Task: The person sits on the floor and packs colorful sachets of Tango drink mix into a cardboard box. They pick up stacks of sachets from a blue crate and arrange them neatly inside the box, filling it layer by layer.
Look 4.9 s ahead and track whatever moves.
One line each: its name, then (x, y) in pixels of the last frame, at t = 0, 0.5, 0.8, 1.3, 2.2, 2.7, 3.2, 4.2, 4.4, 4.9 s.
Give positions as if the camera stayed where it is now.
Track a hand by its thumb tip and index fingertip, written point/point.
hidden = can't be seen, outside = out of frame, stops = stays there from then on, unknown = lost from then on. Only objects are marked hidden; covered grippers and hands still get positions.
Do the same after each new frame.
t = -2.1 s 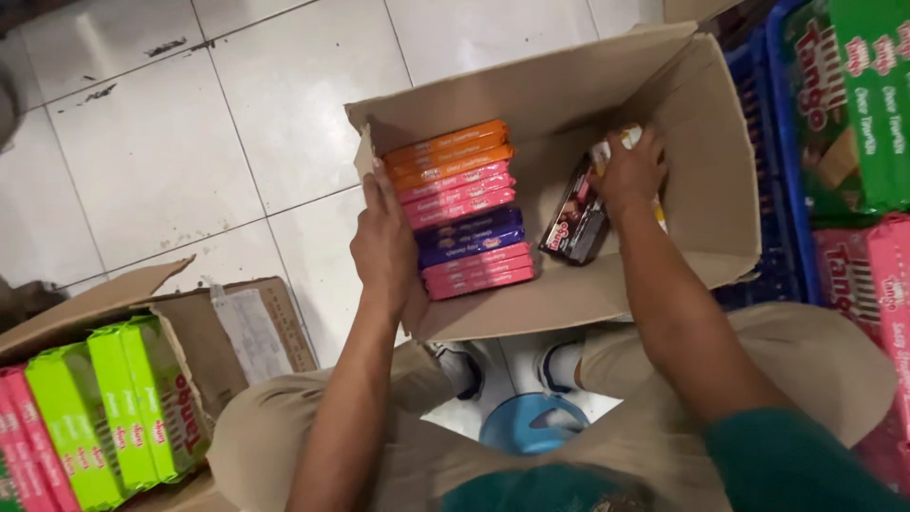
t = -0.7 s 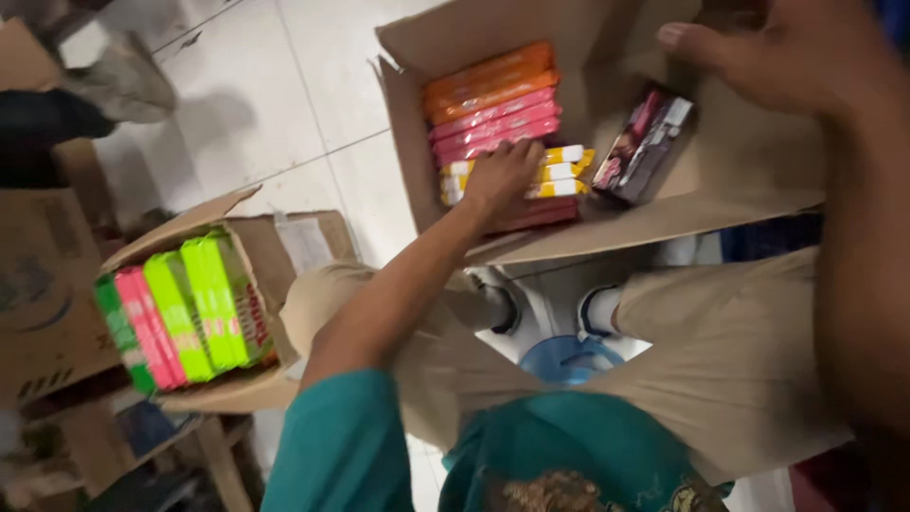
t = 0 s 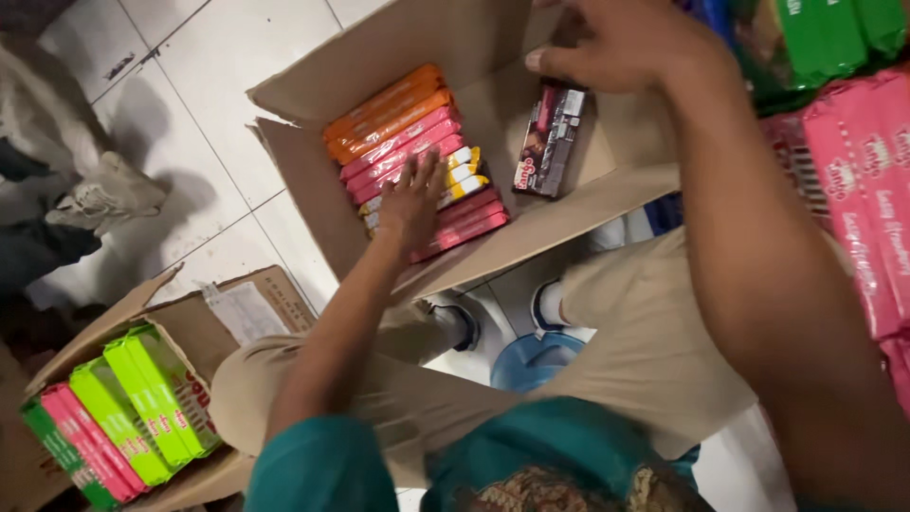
stack of dark brown Tango packs: (550, 138) (545, 146) (555, 136) (537, 107) (460, 230) (452, 223) (447, 227) (435, 247) stops
left hand: (431, 212)/(440, 166) (423, 233)/(416, 192) (411, 220)/(401, 184) (441, 194)/(425, 149) (454, 260)/(458, 213) (439, 226)/(446, 208) (443, 225)/(450, 213) (533, 227)/(556, 209) (531, 231)/(549, 218) (543, 252)/(559, 237)
right hand: (536, 64)/(550, 26) (519, 117)/(550, 90) (515, 140)/(576, 84) (520, 101)/(563, 61) (507, 121)/(520, 34) (486, 141)/(491, 59) (497, 137)/(496, 47) (712, 300)/(768, 265) (877, 159)/outside outside

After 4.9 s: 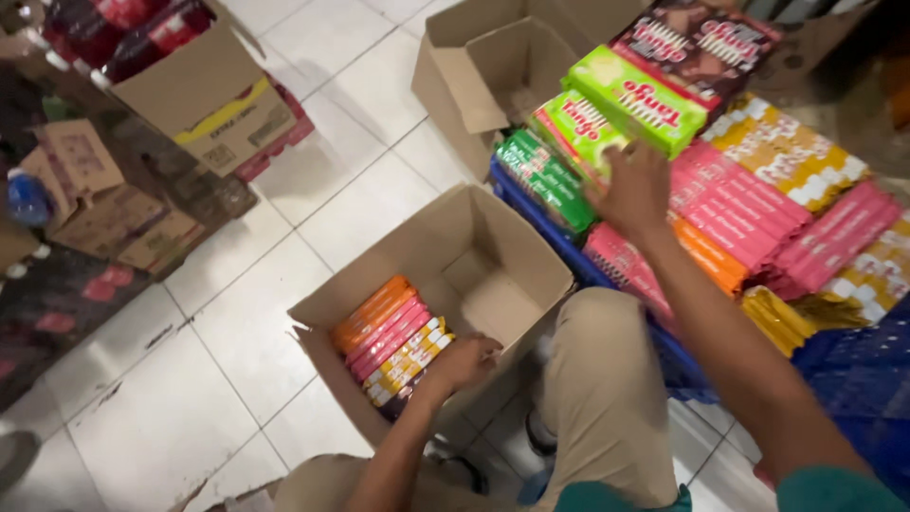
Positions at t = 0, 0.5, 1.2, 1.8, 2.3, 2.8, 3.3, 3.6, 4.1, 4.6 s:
single lime green Tango pack: (590, 139) (526, 170) (372, 304) (351, 295) stops
single yellow-white Tango pack: hidden (599, 141) (599, 141) (599, 141) (599, 141) (566, 126) (560, 142) (492, 191) (406, 292) (361, 303)
left hand: (492, 362)/(501, 351) (484, 330)/(479, 308) (382, 315)/(374, 294) (349, 305)/(349, 293) (368, 307)/(357, 283) (433, 343)/(427, 321) (444, 343)/(439, 328) (449, 312)/(439, 283) (416, 307)/(394, 289) (369, 313)/(368, 290)
right hand: (586, 182)/(606, 153) (527, 201)/(539, 153) (431, 287)/(424, 250) (437, 293)/(423, 264) (439, 278)/(430, 249) (562, 164)/(576, 133) (546, 168)/(571, 129) (485, 218)/(503, 172) (433, 328)/(420, 275) (437, 300)/(433, 266)

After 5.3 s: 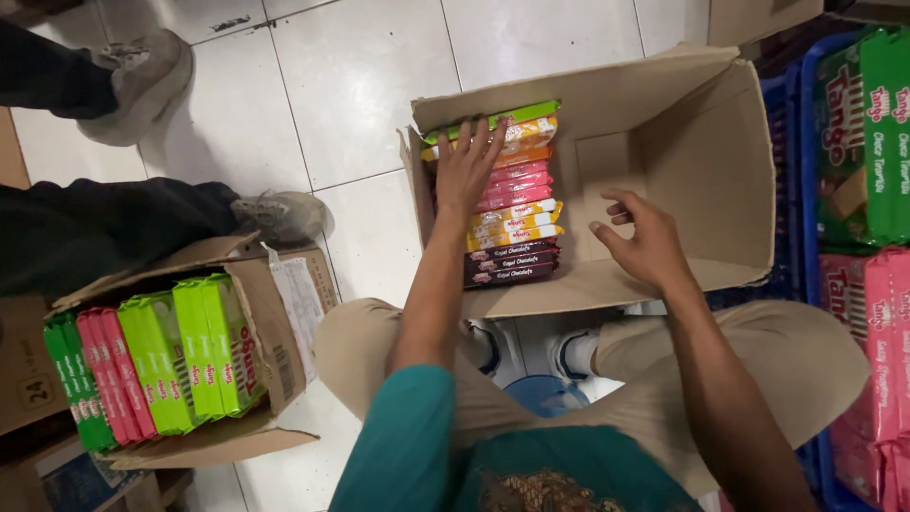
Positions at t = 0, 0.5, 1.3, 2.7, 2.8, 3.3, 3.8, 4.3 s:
stack of lime green Tango packs: outside outside outside outside outside (784, 126) (649, 200) (619, 233)
left hand: (484, 150)/(503, 124) (492, 152)/(523, 127) (562, 196)/(573, 155) (591, 266)/(598, 250) (593, 266)/(597, 250) (750, 177)/(653, 103) (629, 237)/(631, 178) (614, 256)/(628, 215)
right hand: (600, 231)/(605, 194) (600, 234)/(600, 197) (682, 229)/(698, 186) outside outside (727, 206)/(855, 100) (826, 140)/outside (815, 139)/(895, 70)

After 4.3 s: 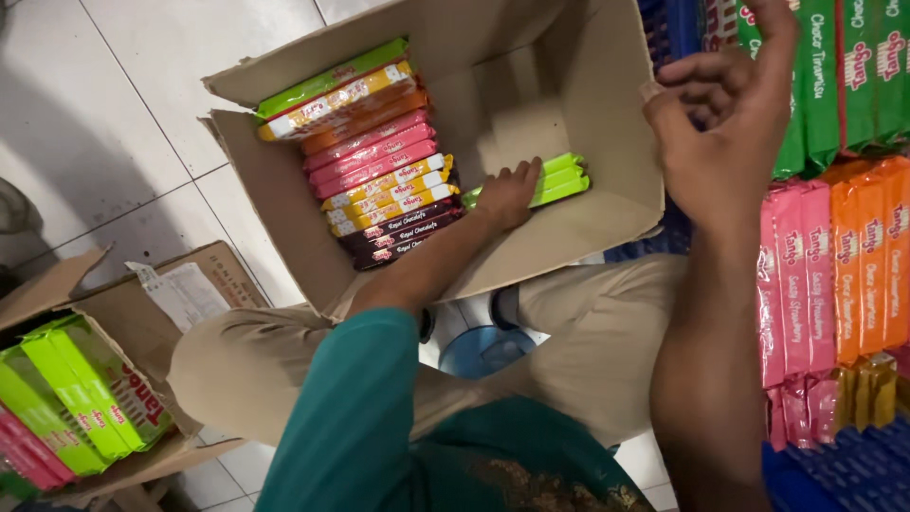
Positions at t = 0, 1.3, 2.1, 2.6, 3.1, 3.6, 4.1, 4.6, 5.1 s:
stack of dark brown Tango packs: hidden hidden outside outside outside outside (565, 133) (536, 97) (528, 146)
left hand: (528, 208)/(537, 160) (610, 251)/(649, 221) (601, 249)/(650, 220) (596, 247)/(642, 215) (597, 243)/(641, 214) (603, 250)/(644, 219) (544, 174)/(520, 110) (525, 144)/(503, 74) (525, 169)/(539, 131)
right hand: (664, 95)/outside (695, 101)/(720, 53) outside outside outside outside (574, 193)/(637, 73) (616, 128)/(652, 58) (601, 128)/(623, 62)

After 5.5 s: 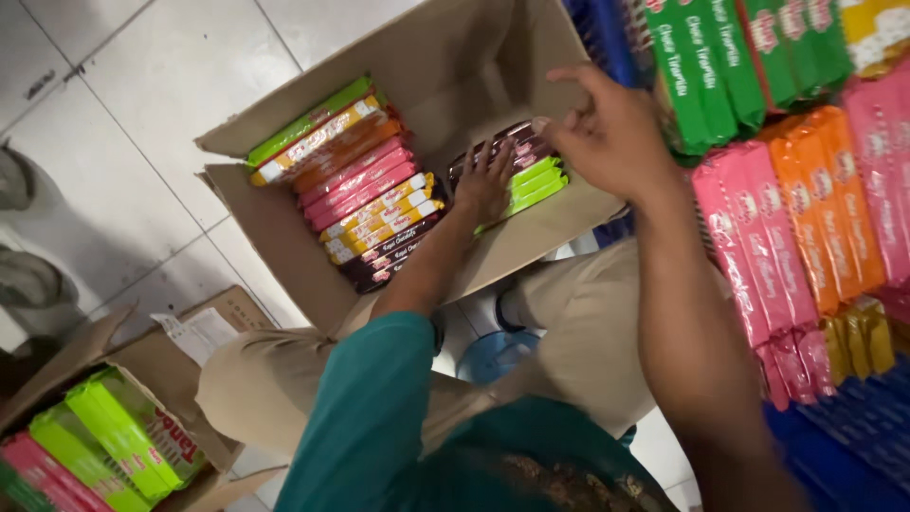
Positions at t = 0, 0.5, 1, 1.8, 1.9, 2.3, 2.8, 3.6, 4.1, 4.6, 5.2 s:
stack of dark brown Tango packs: outside outside outside outside outside outside (626, 252) (498, 103) (500, 118) (485, 123) (485, 123)
left hand: (510, 193)/(516, 155) (612, 203)/(623, 168) (603, 210)/(619, 188) (603, 212)/(610, 201) (602, 211)/(610, 198) (608, 203)/(607, 192) (475, 133)/(504, 118) (502, 129)/(493, 60) (506, 138)/(490, 97) (569, 166)/(572, 145) (525, 252)/(568, 215)
right hand: (543, 126)/(548, 83) (554, 125)/(558, 92) (845, 17)/outside outside outside outside (558, 254)/(674, 36) (533, 132)/(548, 36) (519, 138)/(520, 59) (584, 125)/(595, 38) (689, 314)/(711, 298)

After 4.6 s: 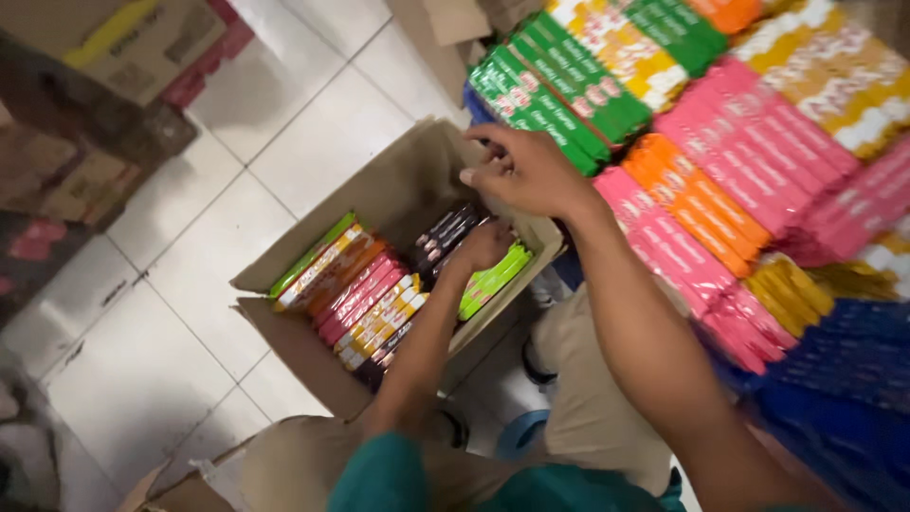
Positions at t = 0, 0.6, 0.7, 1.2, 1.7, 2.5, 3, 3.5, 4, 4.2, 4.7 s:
stack of pink Tango packs: (745, 331) (745, 331) (745, 331) (740, 326) (761, 345) (841, 466) (395, 163) (398, 172) (384, 176) (380, 170) (396, 195)
left hand: (520, 238)/(520, 225) (498, 308)/(520, 268) (495, 314)/(519, 272) (492, 312)/(513, 276) (491, 306)/(511, 270) (609, 377)/(540, 179) (442, 193)/(408, 159) (438, 223)/(417, 189) (446, 217)/(431, 194) (460, 223)/(433, 199) (491, 256)/(480, 253)
right hand: (475, 182)/(462, 134) (611, 297)/(616, 277) (666, 313)/(690, 298) (695, 323)/(760, 288) (720, 330)/(772, 278) (762, 255)/(887, 191) (455, 154)/(475, 126) (474, 184)/(469, 142) (467, 187)/(460, 152) (461, 189)/(457, 153) (476, 171)/(469, 139)

